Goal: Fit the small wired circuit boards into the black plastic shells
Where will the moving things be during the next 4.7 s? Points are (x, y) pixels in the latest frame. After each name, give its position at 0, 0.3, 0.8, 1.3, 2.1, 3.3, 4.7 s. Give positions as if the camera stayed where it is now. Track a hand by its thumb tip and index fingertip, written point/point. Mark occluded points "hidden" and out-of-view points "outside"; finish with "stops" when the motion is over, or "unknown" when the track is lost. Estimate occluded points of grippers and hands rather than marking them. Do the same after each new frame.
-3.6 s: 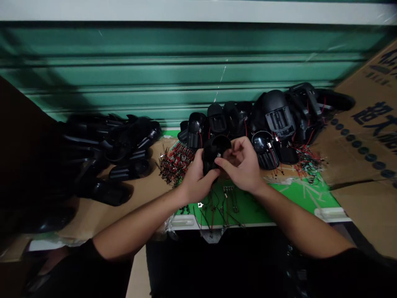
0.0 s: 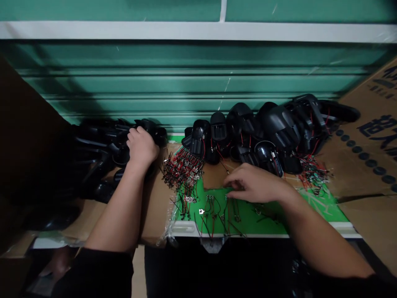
black plastic shell: (146, 129) (145, 120) (188, 140) (204, 155) (208, 161) (190, 143) (189, 148)
small wired circuit board: hidden hidden (216, 192) (219, 161) (219, 166) (204, 148) (204, 146)
small wired circuit board: hidden hidden (219, 192) (222, 159) hidden (231, 160) (213, 180)
small wired circuit board: hidden hidden (218, 192) (221, 160) hidden (229, 160) (211, 180)
left hand: (152, 145)/(142, 130) (152, 132)/(148, 128) (194, 152)/(197, 145) (218, 163)/(215, 165) (212, 169)/(209, 168) (205, 149)/(201, 153) (206, 149)/(204, 152)
right hand: (229, 194)/(226, 193) (212, 199)/(210, 194) (217, 196)/(216, 189) (220, 164)/(221, 161) (215, 165)/(220, 167) (225, 163)/(227, 162) (215, 184)/(214, 182)

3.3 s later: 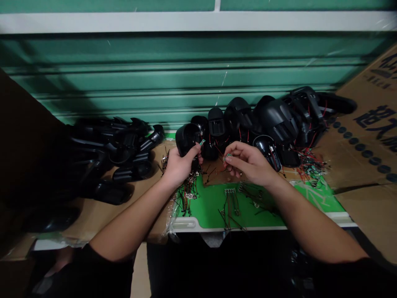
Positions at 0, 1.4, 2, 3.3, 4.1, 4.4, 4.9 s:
black plastic shell: (188, 139) (187, 144) (204, 156) (212, 157) (218, 161) (211, 154) (210, 155)
small wired circuit board: (202, 144) (202, 142) (217, 156) (217, 158) (220, 166) (213, 157) (212, 157)
small wired circuit board: (230, 155) (212, 176) hidden hidden hidden hidden hidden
small wired circuit board: (227, 156) (210, 176) hidden hidden hidden hidden hidden
left hand: (203, 145)/(200, 149) (204, 145)/(202, 149) (219, 161)/(217, 164) (225, 174)/(219, 156) (225, 179)/(223, 162) (220, 169)/(215, 156) (220, 170)/(214, 158)
right hand: (224, 159)/(225, 158) (214, 179)/(213, 178) (220, 161)/(219, 155) (221, 159)/(217, 157) (216, 165)/(220, 155) (222, 160)/(226, 156) (216, 170)/(219, 172)

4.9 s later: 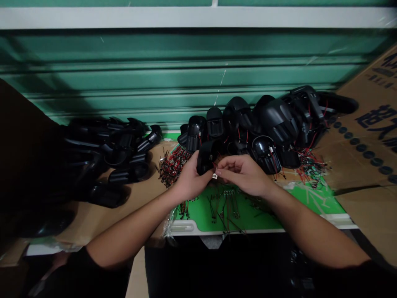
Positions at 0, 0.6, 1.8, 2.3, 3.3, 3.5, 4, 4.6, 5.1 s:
black plastic shell: (208, 156) (212, 161) (212, 162) (213, 161) (213, 161) (214, 161) (215, 160) (203, 152) (202, 151)
small wired circuit board: (211, 158) (216, 162) (217, 159) (218, 159) hidden hidden (218, 163) (209, 153) (210, 150)
left hand: (218, 172)/(212, 160) (225, 175)/(216, 163) (220, 173)/(214, 162) (220, 179)/(214, 165) (221, 182)/(213, 166) (221, 181)/(214, 165) (224, 177)/(217, 162) (212, 156)/(206, 155) (210, 153)/(212, 151)
right hand: (215, 172)/(218, 174) (220, 167)/(217, 167) (220, 168)/(215, 166) (220, 172)/(214, 171) (220, 174)/(212, 173) (220, 173)/(213, 173) (215, 168)/(228, 162) (219, 163)/(224, 153) (211, 173)/(209, 175)

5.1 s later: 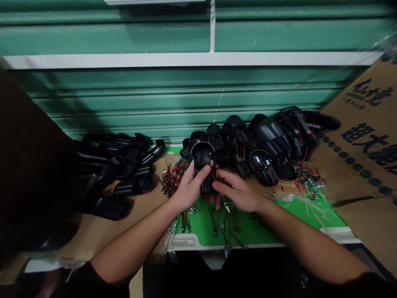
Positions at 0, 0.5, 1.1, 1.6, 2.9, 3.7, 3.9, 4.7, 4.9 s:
black plastic shell: (204, 164) (286, 103) (276, 110) (275, 118) (270, 118) stops
small wired circuit board: hidden hidden hidden hidden (217, 180) (218, 173) (217, 175) (222, 179) (230, 177)
small wired circuit board: hidden hidden hidden hidden (215, 180) (216, 174) (215, 176) (207, 166) (215, 175)
left hand: (211, 166)/(213, 164) (218, 178)/(217, 177) (218, 180)/(217, 180) (219, 184)/(219, 183) (217, 186)/(213, 174) (217, 178)/(215, 183) (218, 181)/(213, 185) (208, 169)/(208, 174) (215, 179)/(215, 185)
right hand: (212, 185)/(211, 186) (282, 131)/(286, 123) (287, 117)/(287, 112) (287, 119)/(288, 110) (217, 185)/(216, 185) (219, 174)/(217, 177) (217, 179)/(218, 182) (222, 181)/(230, 182) (230, 175)/(229, 170)

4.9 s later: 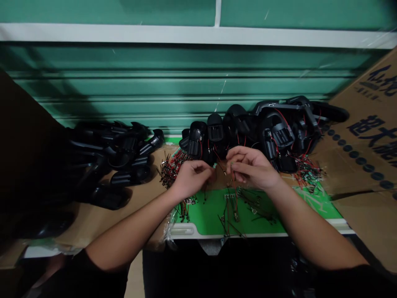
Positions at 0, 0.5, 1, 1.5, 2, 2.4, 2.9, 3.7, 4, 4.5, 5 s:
black plastic shell: (153, 142) (153, 142) (157, 139) (155, 135) (187, 149) (210, 161) (210, 161) (213, 163) (215, 165) (213, 163) (206, 158)
small wired circuit board: (231, 168) (235, 168) (229, 169) (228, 167) (225, 172) (219, 164) (216, 165) (217, 166) (217, 170) (216, 167) (210, 161)
small wired circuit board: (215, 166) (220, 180) (220, 180) (220, 180) (220, 180) hidden hidden hidden hidden hidden hidden
left hand: (215, 171)/(214, 177) (196, 156)/(196, 159) (159, 149)/(151, 140) (164, 143)/(152, 133) (202, 146)/(202, 154) (223, 176)/(215, 162) (221, 176)/(214, 157) (220, 177)/(214, 162) (221, 181)/(215, 166) (220, 178)/(212, 163) (215, 171)/(207, 160)
right hand: (230, 166)/(229, 161) (236, 166)/(234, 163) (231, 169)/(228, 163) (228, 169)/(225, 162) (226, 174)/(223, 166) (222, 164)/(222, 159) (220, 164)/(217, 162) (218, 166)/(219, 166) (215, 170)/(218, 158) (216, 168)/(220, 161) (216, 176)/(216, 177)

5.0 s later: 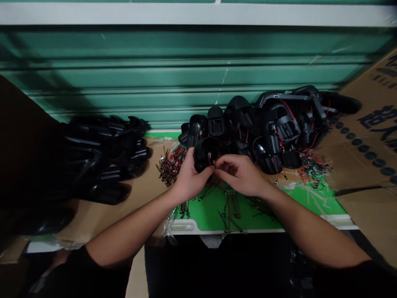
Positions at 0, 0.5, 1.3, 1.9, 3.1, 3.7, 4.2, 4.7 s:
black plastic shell: (206, 154) (206, 156) (211, 157) (213, 161) (213, 159) (214, 159) (215, 158) (213, 160)
small wired circuit board: (210, 156) (210, 155) (214, 161) (218, 159) stops
left hand: (215, 167)/(206, 155) (216, 167)/(208, 155) (224, 175)/(212, 160) (224, 169)/(218, 161) (224, 177)/(213, 163) (221, 178)/(214, 162) (222, 175)/(216, 160) (223, 165)/(215, 159)
right hand: (216, 172)/(216, 173) (221, 165)/(220, 168) (218, 166)/(215, 167) (223, 165)/(219, 165) (220, 171)/(212, 169) (219, 171)/(212, 170) (217, 164)/(232, 162) (224, 159)/(228, 154)

